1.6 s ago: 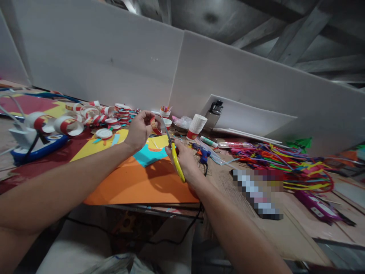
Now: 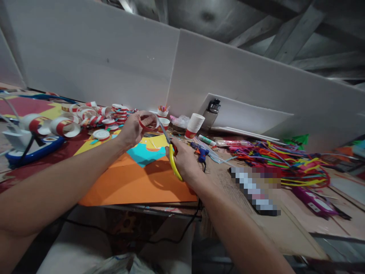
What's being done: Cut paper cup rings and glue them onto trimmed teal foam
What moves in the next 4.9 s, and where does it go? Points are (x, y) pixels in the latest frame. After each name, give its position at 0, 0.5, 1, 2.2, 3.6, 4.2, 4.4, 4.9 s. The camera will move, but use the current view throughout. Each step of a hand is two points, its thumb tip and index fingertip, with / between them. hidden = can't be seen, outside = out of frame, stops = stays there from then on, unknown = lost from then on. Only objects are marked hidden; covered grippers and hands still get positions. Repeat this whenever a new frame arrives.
right hand: (168, 148)/(168, 148) (170, 148)/(169, 141) (171, 147)/(169, 142) (172, 148)/(171, 140) stops

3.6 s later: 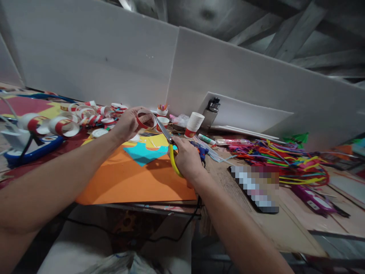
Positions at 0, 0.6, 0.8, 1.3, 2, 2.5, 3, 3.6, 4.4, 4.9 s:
red and white paper cup ring: (146, 119) (146, 122) (147, 121) (148, 124) (148, 122) (148, 125) (149, 123) (147, 123) (145, 124) (146, 127)
left hand: (154, 116)/(152, 118) (156, 120)/(153, 124) (155, 118)/(154, 120) (157, 122)/(155, 121) (156, 119)/(154, 122) (158, 124)/(155, 125) (156, 119)/(155, 121) (156, 121)/(155, 123) (156, 122)/(152, 127) (156, 126)/(152, 131)

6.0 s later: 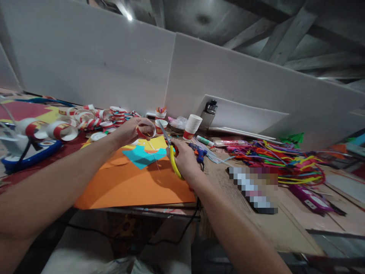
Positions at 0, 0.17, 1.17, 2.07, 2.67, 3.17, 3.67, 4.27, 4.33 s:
yellow and red scissors: (171, 148) (179, 144) (170, 145) (168, 148) stops
red and white paper cup ring: (146, 130) (152, 135) (146, 125) stops
left hand: (156, 129)/(154, 133) (162, 135)/(160, 137) (156, 122)/(155, 123) (156, 123)/(153, 123) (156, 123)/(155, 124) (156, 127)/(156, 127) (156, 125)/(153, 127) (155, 124)/(152, 123) (155, 124)/(152, 123)
right hand: (169, 148)/(168, 146) (168, 142)/(170, 140) (166, 146)/(168, 138) (167, 151)/(165, 144) (168, 151)/(166, 145) (168, 151)/(168, 143) stops

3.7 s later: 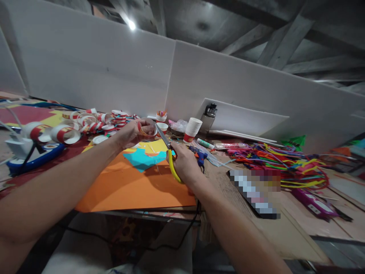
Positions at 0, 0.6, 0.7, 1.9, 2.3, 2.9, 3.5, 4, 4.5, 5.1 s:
yellow and red scissors: (169, 151) (169, 150) (169, 151) (170, 151) (172, 150) (178, 147) (151, 180) (137, 175) stops
red and white paper cup ring: (147, 129) (147, 130) (147, 130) (144, 131) (145, 132) (146, 126) (131, 119) (128, 116) (145, 128) (146, 127)
thin white paper strip: hidden hidden hidden hidden hidden hidden hidden hidden (172, 156) (178, 189)
left hand: (156, 128)/(153, 130) (155, 127)/(152, 126) (155, 127)/(153, 126) (155, 128)/(152, 127) (152, 128)/(149, 130) (146, 128)/(142, 127) (136, 114)/(134, 115) (136, 111)/(133, 110) (149, 125)/(146, 125) (146, 123)/(143, 123)
right hand: (170, 154)/(168, 147) (169, 154)/(169, 145) (169, 154)/(168, 145) (169, 154)/(169, 144) (170, 151)/(168, 149) (170, 145)/(173, 151) (149, 195)/(150, 179) (147, 164)/(146, 162) (160, 160)/(163, 158) (163, 169)/(162, 162)

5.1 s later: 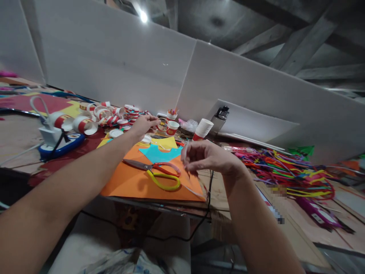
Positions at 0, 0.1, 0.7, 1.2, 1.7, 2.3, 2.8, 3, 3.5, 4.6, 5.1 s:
red and white paper cup ring: (161, 125) (161, 123) (161, 125) (162, 124) (172, 140) (163, 153) (161, 154) (160, 153) (157, 146) (147, 120) (146, 116)
thin white paper strip: (192, 187) (186, 221) (153, 231) (120, 241) hidden hidden hidden hidden hidden hidden hidden
left hand: (163, 121)/(159, 121) (162, 121)/(159, 120) (163, 121)/(160, 120) (163, 125)/(160, 124) (173, 145)/(173, 142) (166, 139)/(162, 142) (155, 157)/(168, 150) (155, 158)/(165, 151) (156, 152)/(161, 144) (154, 119)/(153, 121) (149, 112)/(147, 115)
right hand: (186, 168)/(182, 162) (174, 159)/(170, 157) (164, 142)/(164, 143) (177, 138)/(176, 141) (166, 147)/(171, 132) (160, 159)/(165, 144) (174, 150)/(172, 150) (172, 153)/(171, 152) (171, 153)/(169, 153) (170, 158)/(165, 152) (163, 160)/(163, 152)

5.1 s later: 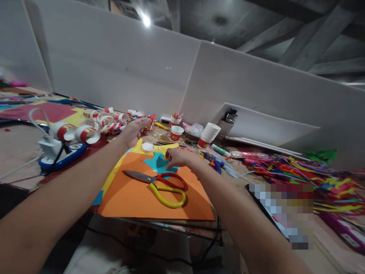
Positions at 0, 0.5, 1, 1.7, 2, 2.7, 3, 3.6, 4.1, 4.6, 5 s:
yellow and red scissors: (156, 183) (156, 183) (156, 183) (156, 183) (155, 185) (145, 191) stops
red and white paper cup ring: (148, 123) (151, 121) (161, 135) (168, 160) (168, 162) (168, 163) (168, 164) (172, 165) stops
teal foam sheet: (161, 163) (166, 149) (168, 160) (175, 157) (175, 157) (170, 157) (171, 156) (168, 160) (167, 162) stops
left hand: (151, 120)/(150, 123) (153, 120)/(151, 123) (164, 137)/(163, 134) (169, 167)/(172, 155) (169, 169)/(172, 157) (162, 159)/(166, 154) (157, 167)/(164, 161) stops
right hand: (167, 170)/(167, 160) (172, 146)/(168, 149) (169, 141)/(168, 142) (170, 191)/(166, 180) (170, 192)/(165, 185) (170, 167)/(171, 156) (166, 170)/(170, 154) (170, 173)/(174, 152) (171, 175)/(174, 155) (173, 172)/(172, 159) (171, 173)/(172, 161)

